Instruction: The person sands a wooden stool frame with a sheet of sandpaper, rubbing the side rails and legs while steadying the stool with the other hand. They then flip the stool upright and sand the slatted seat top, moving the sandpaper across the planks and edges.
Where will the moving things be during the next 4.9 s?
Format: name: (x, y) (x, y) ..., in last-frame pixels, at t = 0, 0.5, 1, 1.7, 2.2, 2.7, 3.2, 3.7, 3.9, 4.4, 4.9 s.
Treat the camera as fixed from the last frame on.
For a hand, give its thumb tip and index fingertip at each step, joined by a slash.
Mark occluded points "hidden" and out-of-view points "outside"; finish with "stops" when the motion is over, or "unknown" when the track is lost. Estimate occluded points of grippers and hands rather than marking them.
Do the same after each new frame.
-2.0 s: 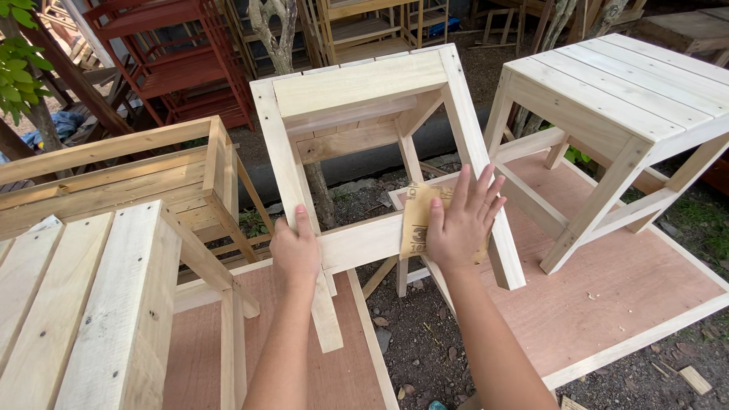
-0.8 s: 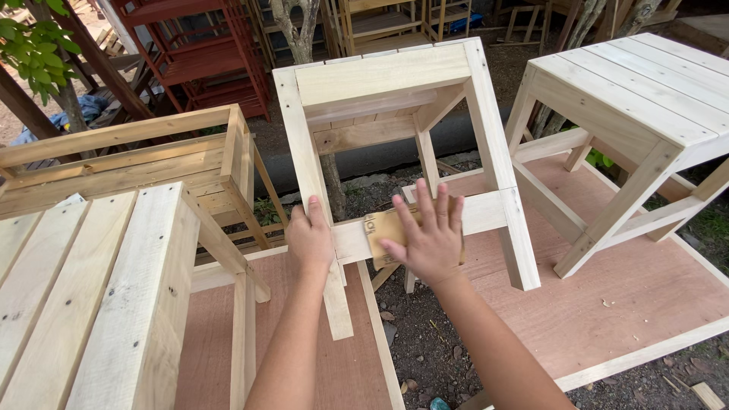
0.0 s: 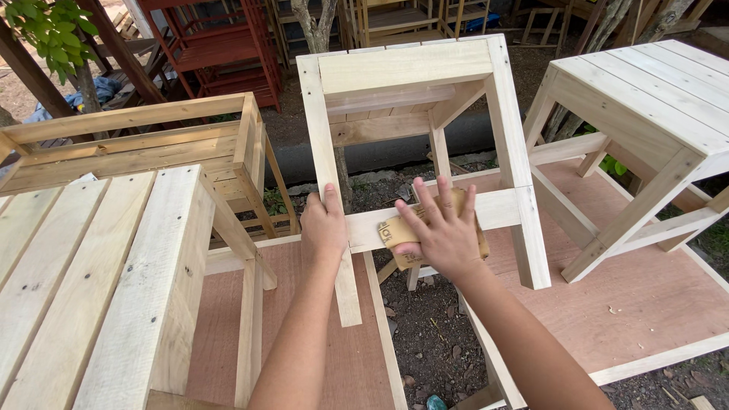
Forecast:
pale wooden stool: (410, 142) (409, 138) (409, 137) (410, 133) (410, 131) (414, 131) (419, 127) (422, 126) (422, 126) (424, 123) (430, 124)
sheet of sandpaper: (432, 231) (419, 231) (403, 233) (401, 230) (417, 230) (497, 214) (507, 214) (510, 218) (502, 219) (511, 215) (524, 207)
right hand: (383, 253)/(386, 200) (373, 248)/(377, 193) (364, 251)/(362, 202) (360, 254)/(355, 211) (390, 245)/(389, 206) (463, 206)/(497, 167) (476, 208)/(519, 168) (483, 211)/(524, 173) (469, 198)/(497, 156) (458, 183)/(490, 137) (472, 163)/(490, 124)

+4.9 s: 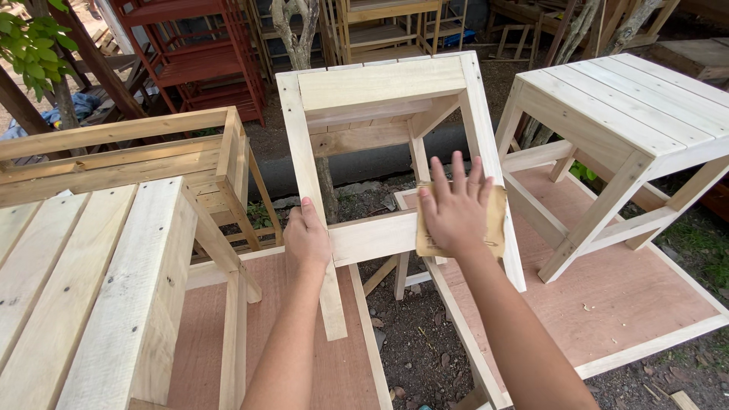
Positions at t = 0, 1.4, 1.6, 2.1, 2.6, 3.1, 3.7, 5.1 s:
sheet of sandpaper: (460, 221) (374, 246) (479, 226) (442, 234) (391, 238) (376, 240) (380, 235) (490, 220)
right hand: (418, 185)/(434, 153) (326, 228)/(346, 188) (443, 183)/(477, 160) (400, 199)/(435, 168) (343, 226)/(354, 187) (335, 226)/(350, 192) (330, 226)/(351, 187) (458, 177)/(514, 171)

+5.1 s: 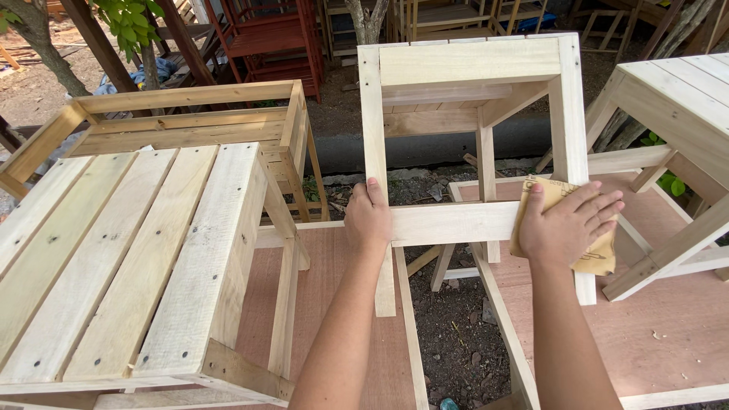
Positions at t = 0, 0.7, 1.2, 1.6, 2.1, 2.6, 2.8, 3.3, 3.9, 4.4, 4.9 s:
pale wooden stool: (469, 136) (474, 136) (467, 138) (465, 138) (471, 135) (474, 133) (474, 132) (479, 130) (483, 125) (483, 121) (476, 123)
sheet of sandpaper: (564, 224) (490, 221) (524, 221) (586, 228) (585, 227) (555, 223) (573, 223) (604, 228) (530, 218) (597, 223) (615, 248)
left hand: (371, 179)/(374, 194) (372, 177)/(373, 192) (368, 179)/(372, 192) (369, 178)/(371, 190) (367, 175)/(371, 187) (365, 175)/(370, 189) (367, 174)/(369, 187) (365, 173)/(370, 187) (366, 170)/(368, 185) (367, 169)/(370, 184) (385, 158)/(368, 184)
right hand: (536, 177)/(599, 176) (443, 192)/(496, 170) (486, 186)/(542, 174) (546, 184)/(611, 180) (537, 189)/(595, 177) (509, 200)/(539, 172) (532, 182)/(589, 165) (566, 184)/(633, 179) (480, 195)/(545, 177) (537, 190)/(609, 177) (594, 253)/(646, 217)

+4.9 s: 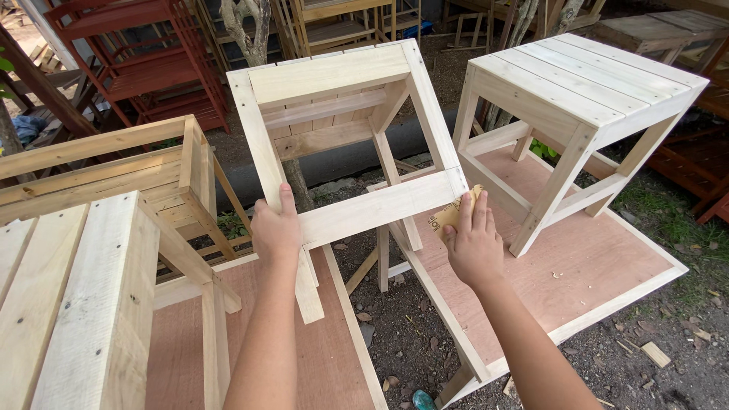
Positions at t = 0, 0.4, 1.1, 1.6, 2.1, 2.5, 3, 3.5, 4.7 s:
sheet of sandpaper: (458, 214) (459, 222) (460, 226) (464, 238) (466, 247) (462, 240) (456, 228) (468, 253) (472, 253)
left hand: (286, 187)/(279, 209) (371, 183)/(352, 183) (378, 169)/(366, 188) (376, 174)/(366, 192) (376, 176)/(366, 195) (376, 180)/(367, 199) (378, 181)/(369, 201) (379, 182)/(371, 202) (383, 186)/(373, 206)
right hand: (447, 221)/(470, 190) (461, 231)/(482, 203) (464, 220)/(482, 192) (461, 225)/(484, 199) (464, 222)/(483, 198) (463, 219)/(479, 200) (463, 215)/(474, 202) (470, 231)/(483, 216) (472, 223)/(487, 213)

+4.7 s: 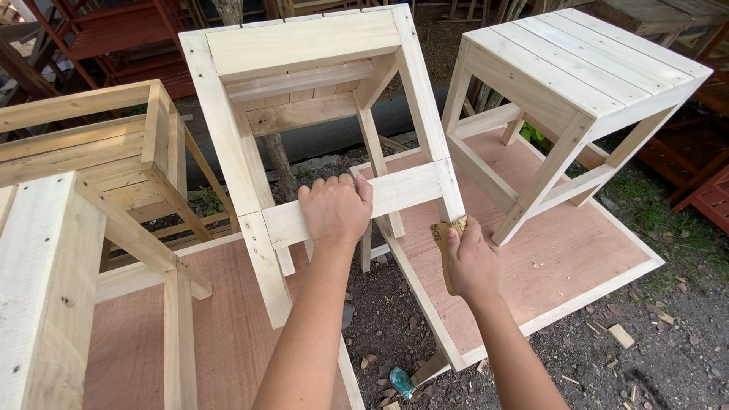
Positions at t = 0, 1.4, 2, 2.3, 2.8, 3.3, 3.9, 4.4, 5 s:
pale wooden stool: (316, 125) (333, 128) (328, 120) (323, 119) (326, 119) stops
sheet of sandpaper: (449, 248) (425, 188) (360, 206) (391, 208) (381, 208) (379, 199) (404, 174) (358, 204) (411, 178)
left hand: (358, 178)/(348, 198) (257, 210)/(237, 161) (259, 196)/(221, 190) (255, 196)/(215, 187) (256, 188)/(222, 184) (260, 190)/(225, 185) (261, 198)/(228, 193) (261, 192)/(227, 188) (260, 189)/(229, 187)
right hand: (450, 218)/(466, 207) (377, 189)/(382, 180) (335, 206)/(357, 164) (349, 212)/(392, 166) (405, 239)/(380, 193) (386, 219)/(376, 180) (386, 210)/(375, 170) (370, 213)/(357, 173) (374, 200)/(394, 154)

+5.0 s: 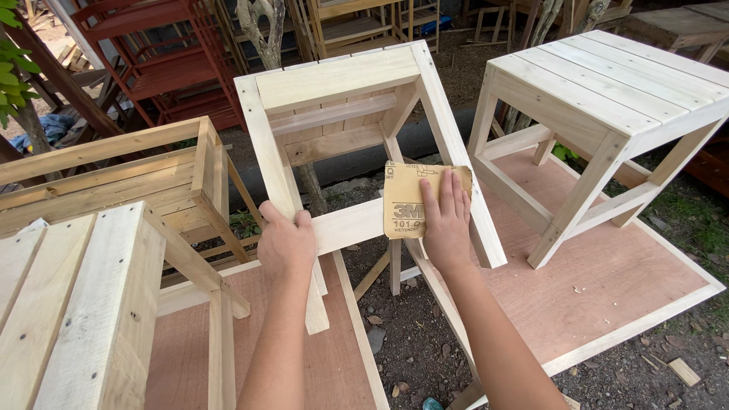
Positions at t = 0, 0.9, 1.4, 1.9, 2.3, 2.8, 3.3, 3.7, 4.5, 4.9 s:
sheet of sandpaper: (426, 200) (369, 211) (369, 204) (373, 206) (427, 194) (423, 198) (425, 190) (440, 194) (452, 200) (450, 179)
right hand: (394, 221)/(410, 181) (386, 226)/(361, 197) (385, 222)/(355, 200) (378, 217)/(355, 189) (415, 218)/(409, 178) (409, 224)/(409, 182) (426, 220)/(431, 175) (449, 220)/(432, 178) (448, 220)/(440, 179) (431, 214)/(423, 175)

